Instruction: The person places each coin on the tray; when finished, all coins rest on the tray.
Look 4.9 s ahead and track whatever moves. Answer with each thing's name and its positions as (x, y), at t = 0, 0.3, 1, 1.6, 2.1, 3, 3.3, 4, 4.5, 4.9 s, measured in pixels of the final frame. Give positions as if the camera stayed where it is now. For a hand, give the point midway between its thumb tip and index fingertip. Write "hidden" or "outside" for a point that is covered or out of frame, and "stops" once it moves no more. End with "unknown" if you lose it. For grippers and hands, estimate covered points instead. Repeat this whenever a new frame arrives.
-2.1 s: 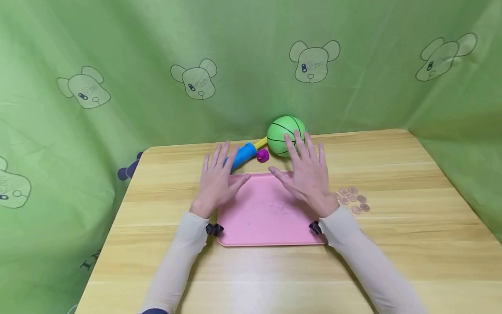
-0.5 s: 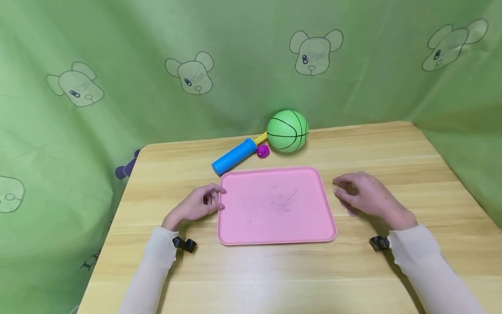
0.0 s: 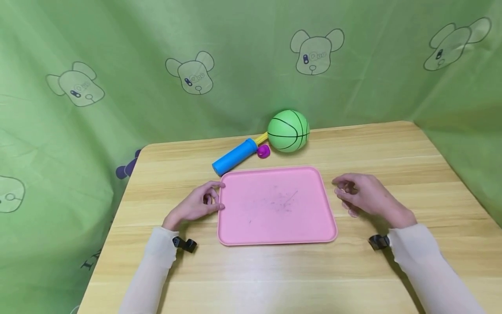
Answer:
copper-colored coin: (339, 190) (340, 191) (304, 184) (269, 179) (251, 187) (240, 188) stops
right hand: (345, 189) (345, 190) (314, 182) (279, 177) (261, 184) (252, 179) (262, 176) (339, 170) (370, 181) (371, 185)

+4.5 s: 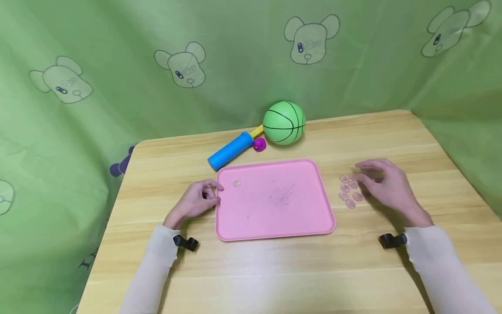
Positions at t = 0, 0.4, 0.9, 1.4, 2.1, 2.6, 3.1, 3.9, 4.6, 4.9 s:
copper-colored coin: (354, 177) (354, 177) (353, 177) (353, 176) (331, 164) (296, 167) (265, 178) (250, 181) stops
right hand: (367, 173) (368, 177) (363, 176) (363, 175) (344, 160) (307, 165) (275, 175) (263, 177) stops

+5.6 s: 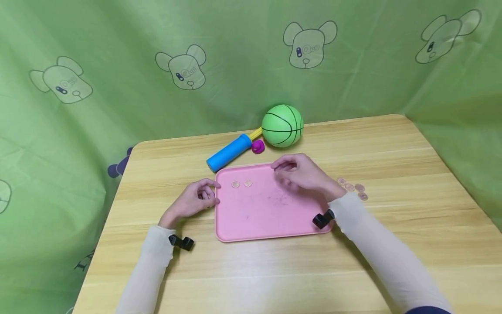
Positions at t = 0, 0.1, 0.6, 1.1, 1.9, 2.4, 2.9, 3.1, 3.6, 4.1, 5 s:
copper-colored coin: (341, 181) (341, 181) (341, 181) (341, 181) (341, 181) (341, 180) (339, 181) (335, 179) (322, 176) (300, 174) (267, 179)
right hand: (287, 171) (292, 170) (310, 165) (336, 168) (351, 181) (351, 182) (349, 182) (345, 179) (332, 172) (311, 171) (277, 176)

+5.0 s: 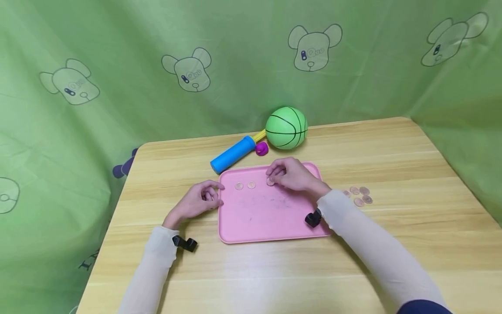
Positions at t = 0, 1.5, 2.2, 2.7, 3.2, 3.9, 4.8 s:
copper-colored coin: (364, 190) (364, 190) (364, 190) (364, 190) (364, 190) (364, 190) (353, 183)
right hand: (280, 178) (288, 166) (318, 169) (346, 169) (368, 175) (370, 186) (363, 182)

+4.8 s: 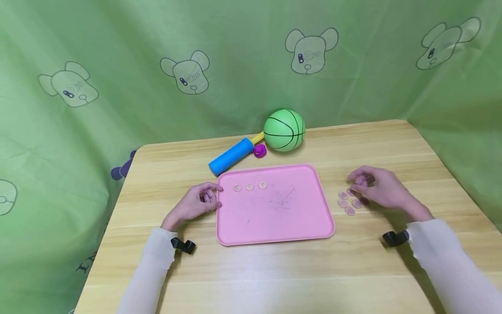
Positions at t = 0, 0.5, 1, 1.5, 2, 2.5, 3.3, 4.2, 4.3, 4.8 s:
copper-colored coin: (351, 184) (324, 180) (296, 178) (279, 182) (275, 184) stops
right hand: (360, 184) (333, 175) (307, 175) (291, 178) (287, 178) (285, 179) (290, 178) (332, 177) (337, 178) (355, 183)

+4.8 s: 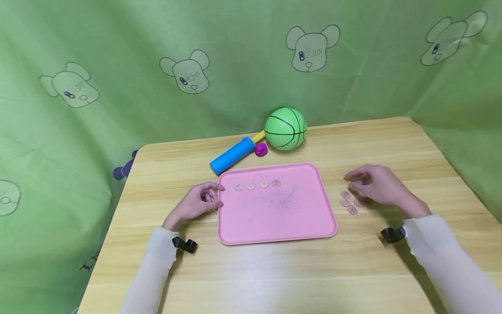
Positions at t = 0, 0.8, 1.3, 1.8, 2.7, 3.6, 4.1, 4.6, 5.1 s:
copper-colored coin: hidden (353, 189) (353, 188) (348, 180) (304, 180) (288, 180) stops
right hand: (358, 182) (363, 189) (363, 189) (358, 180) (316, 176) (300, 176) (302, 173) (314, 172) (338, 177)

